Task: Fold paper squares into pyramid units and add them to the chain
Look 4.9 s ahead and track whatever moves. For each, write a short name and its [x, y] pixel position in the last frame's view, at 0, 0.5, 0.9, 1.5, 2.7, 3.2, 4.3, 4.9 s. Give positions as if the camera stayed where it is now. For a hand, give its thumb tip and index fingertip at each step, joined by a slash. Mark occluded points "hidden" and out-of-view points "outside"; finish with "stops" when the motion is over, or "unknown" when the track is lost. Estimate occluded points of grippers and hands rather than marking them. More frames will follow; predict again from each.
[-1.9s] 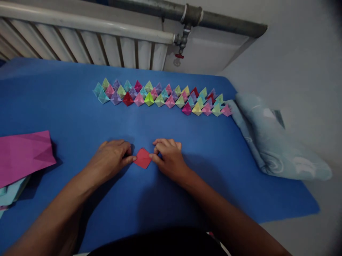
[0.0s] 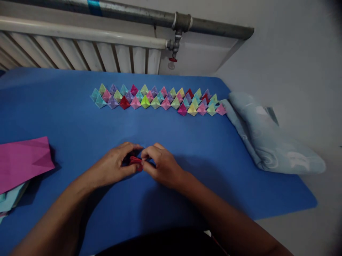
red folded origami paper: [136, 161] [138, 151] [141, 146] [142, 152] [144, 151] stops
left hand: [141, 163]/[144, 153] [135, 148]/[134, 148] [141, 146]/[134, 146] [139, 152]/[135, 154] [141, 152]/[143, 153] [139, 155]/[143, 155] [139, 156]/[146, 152] [138, 152]/[142, 151]
right hand: [144, 161]/[141, 161] [147, 148]/[149, 141] [142, 147]/[142, 148] [141, 154]/[143, 157] [147, 153]/[145, 153] [151, 155]/[149, 155] [151, 155]/[149, 153] [151, 152]/[152, 157]

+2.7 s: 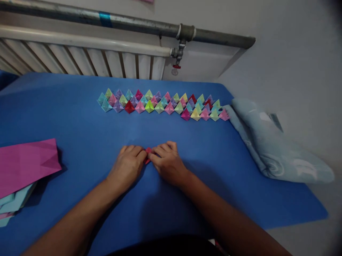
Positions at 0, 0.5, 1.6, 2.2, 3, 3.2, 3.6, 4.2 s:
left hand: [145, 155]/[147, 156] [143, 159]/[147, 159] [143, 159]/[150, 156] [142, 155]/[146, 154] [145, 151]/[144, 154] [145, 151]/[143, 154] [147, 152]/[147, 153] [141, 165]/[151, 157]
right hand: [151, 156]/[148, 157] [155, 159]/[153, 159] [155, 159]/[152, 156] [155, 156]/[156, 161] [153, 155]/[156, 158] [153, 155]/[157, 158] [154, 154]/[157, 156] [153, 154]/[156, 154]

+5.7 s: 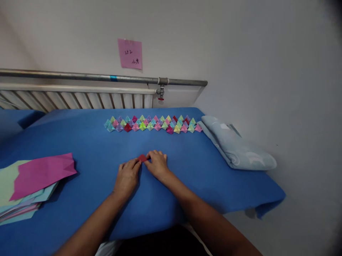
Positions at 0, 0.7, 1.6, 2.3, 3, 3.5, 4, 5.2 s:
red folded origami paper: [142, 158] [143, 157] [143, 150] [142, 147] [143, 148] [147, 151] [145, 151] [143, 150]
left hand: [135, 167]/[142, 162] [144, 158]/[143, 156] [144, 145]/[142, 149] [142, 143]/[139, 148] [142, 144]/[140, 149] [146, 146]/[143, 149] [144, 154]/[145, 151] [142, 146]/[143, 146]
right hand: [145, 159]/[146, 159] [145, 160]/[144, 156] [145, 145]/[146, 151] [146, 143]/[145, 149] [145, 145]/[144, 148] [147, 150]/[147, 151] [146, 151]/[145, 153] [147, 149]/[144, 149]

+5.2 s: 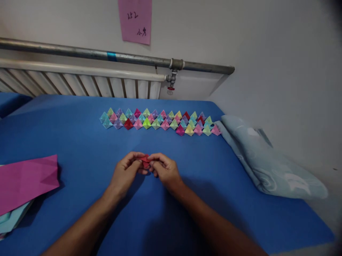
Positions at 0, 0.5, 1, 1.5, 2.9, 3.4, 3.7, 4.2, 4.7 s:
red folded origami paper: [145, 162] [149, 161] [151, 164] [153, 167] [147, 169] [147, 174] [150, 174] stops
left hand: [145, 158]/[145, 157] [151, 165]/[146, 153] [155, 166]/[149, 174] [154, 168]/[147, 177] [151, 162]/[146, 170] [145, 168]/[149, 170] [144, 172]/[149, 177] [146, 177]/[148, 176] [148, 176]/[150, 174]
right hand: [151, 161]/[147, 160] [153, 156]/[152, 158] [153, 157]/[154, 163] [152, 157]/[156, 166] [148, 166]/[151, 169] [150, 172]/[148, 175] [152, 171]/[150, 174] [155, 176]/[153, 174] [154, 178]/[152, 176]

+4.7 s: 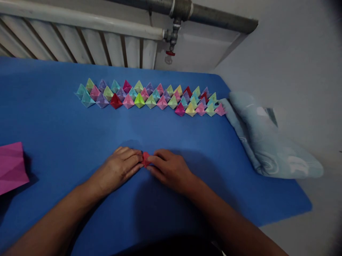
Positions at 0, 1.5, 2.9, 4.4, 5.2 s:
left hand: [142, 164]/[145, 161] [141, 156]/[140, 161] [138, 157]/[135, 159] [145, 158]/[143, 155] [146, 161]/[143, 165]
right hand: [149, 166]/[147, 163] [151, 155]/[152, 160] [143, 155]/[148, 152] [147, 155]/[145, 147] [146, 157]/[147, 165]

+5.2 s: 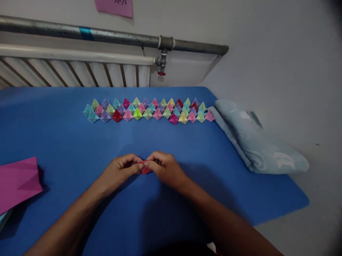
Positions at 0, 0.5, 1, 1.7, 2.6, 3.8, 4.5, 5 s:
red folded origami paper: [146, 167] [145, 154] [143, 162] [141, 157] stops
left hand: [145, 165]/[143, 168] [144, 157]/[140, 157] [144, 162]/[142, 163] [139, 158]/[141, 158] [141, 163]/[144, 161] [139, 157]/[137, 160] [137, 169]/[144, 159] [131, 173]/[140, 162]
right hand: [145, 162]/[146, 168] [144, 157]/[145, 162] [145, 166]/[152, 169] [144, 158]/[142, 159] [147, 161]/[145, 161] [146, 156]/[148, 159] [146, 157]/[149, 159] [145, 158]/[145, 158]

